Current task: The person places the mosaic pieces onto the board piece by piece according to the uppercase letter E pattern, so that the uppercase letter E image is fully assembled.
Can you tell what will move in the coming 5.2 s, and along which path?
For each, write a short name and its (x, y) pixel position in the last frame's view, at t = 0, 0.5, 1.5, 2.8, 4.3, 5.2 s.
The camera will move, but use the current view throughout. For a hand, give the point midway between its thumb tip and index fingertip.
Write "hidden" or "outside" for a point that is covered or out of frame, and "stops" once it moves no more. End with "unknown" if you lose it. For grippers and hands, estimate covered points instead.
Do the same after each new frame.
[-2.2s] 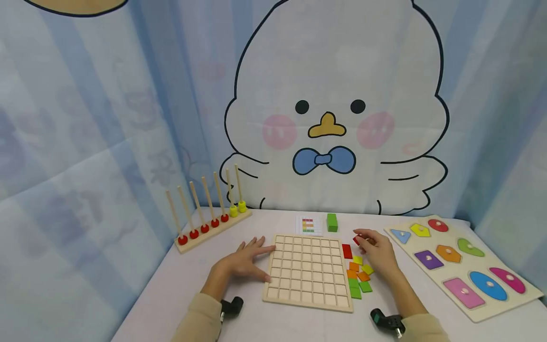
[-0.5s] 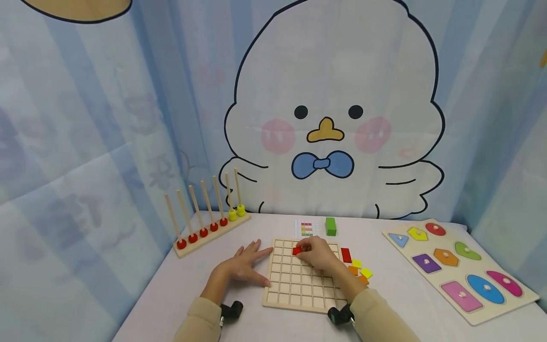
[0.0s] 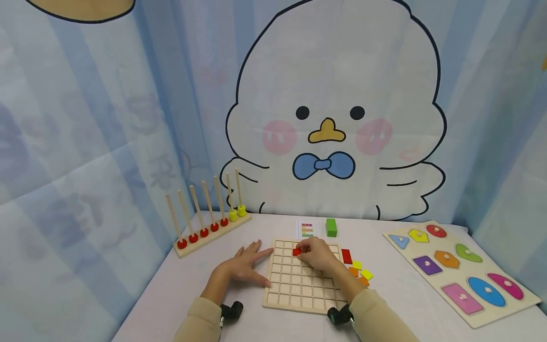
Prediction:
red square mosaic tile: (346, 253) (346, 253) (346, 253) (346, 252) (336, 242) (313, 244)
right hand: (298, 252) (309, 237) (340, 233) (346, 249) (338, 240) (314, 244)

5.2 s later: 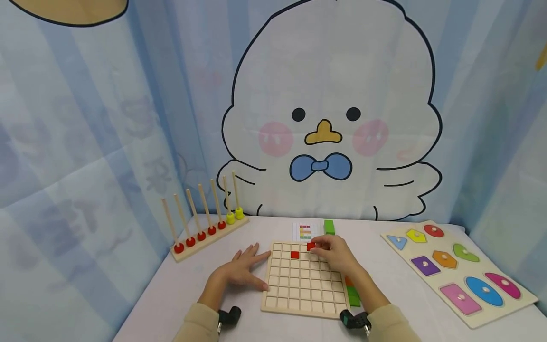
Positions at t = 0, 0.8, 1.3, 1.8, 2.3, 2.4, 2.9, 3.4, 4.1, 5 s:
red square mosaic tile: (311, 246) (305, 255) stops
red square mosaic tile: (345, 263) (345, 263) (345, 263) (345, 263) (345, 263) (345, 263) (345, 263) (345, 261) (345, 260) (339, 246)
right hand: (312, 245) (307, 254) (306, 252) (318, 244) (329, 244) (332, 243) (342, 251) (342, 258) (344, 257) (341, 241)

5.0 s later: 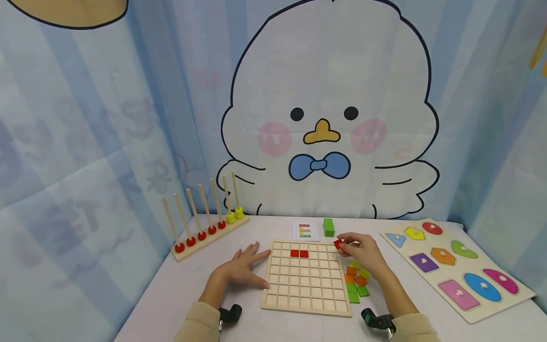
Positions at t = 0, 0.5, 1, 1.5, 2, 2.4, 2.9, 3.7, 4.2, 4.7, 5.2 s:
red square mosaic tile: (338, 244) (329, 245) (318, 248) (314, 252) stops
right hand: (340, 240) (330, 243) (318, 247) (315, 249) (314, 251) (314, 252) (318, 248) (343, 243) (352, 250) (353, 259) (354, 261)

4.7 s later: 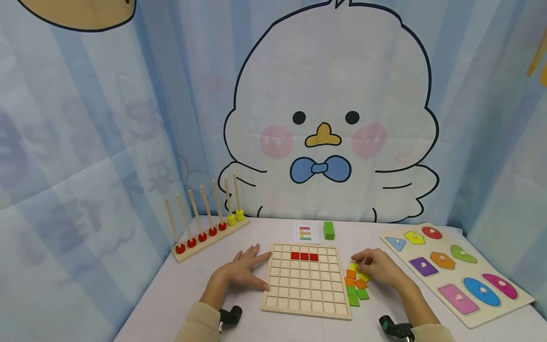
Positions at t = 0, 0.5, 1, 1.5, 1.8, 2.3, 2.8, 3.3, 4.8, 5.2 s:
yellow square mosaic tile: (354, 267) (354, 266) (355, 265) (355, 261) (353, 255) (346, 250) (337, 248) (317, 251) (296, 261) (295, 263)
right hand: (353, 262) (354, 264) (354, 264) (355, 257) (353, 250) (349, 247) (339, 248) (319, 251) (299, 260) (297, 262)

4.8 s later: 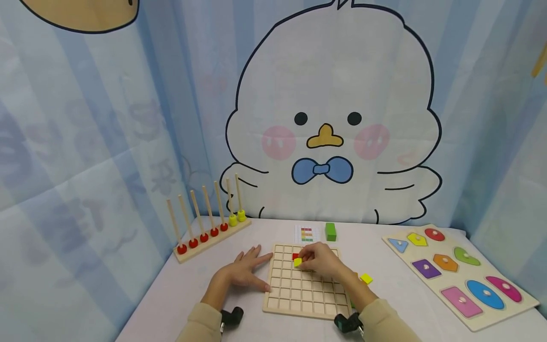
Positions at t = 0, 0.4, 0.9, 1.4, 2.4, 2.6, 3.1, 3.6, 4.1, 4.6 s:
right hand: (300, 261) (299, 263) (299, 264) (306, 257) (336, 251) (339, 253) (349, 264) (352, 272) stops

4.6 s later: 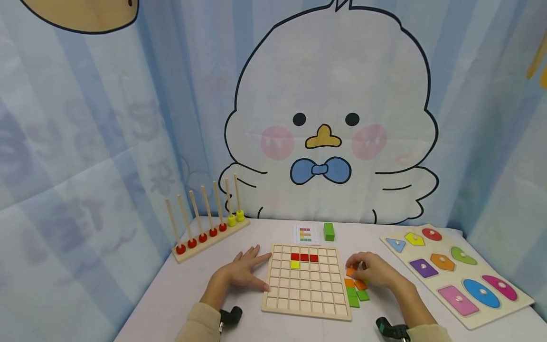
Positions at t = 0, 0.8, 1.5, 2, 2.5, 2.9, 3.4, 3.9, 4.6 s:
orange square mosaic tile: (350, 272) (349, 261) (335, 253) (322, 257) (307, 259) (298, 262) (295, 270) stops
right hand: (349, 270) (347, 256) (337, 253) (324, 256) (309, 259) (300, 261) (297, 269) stops

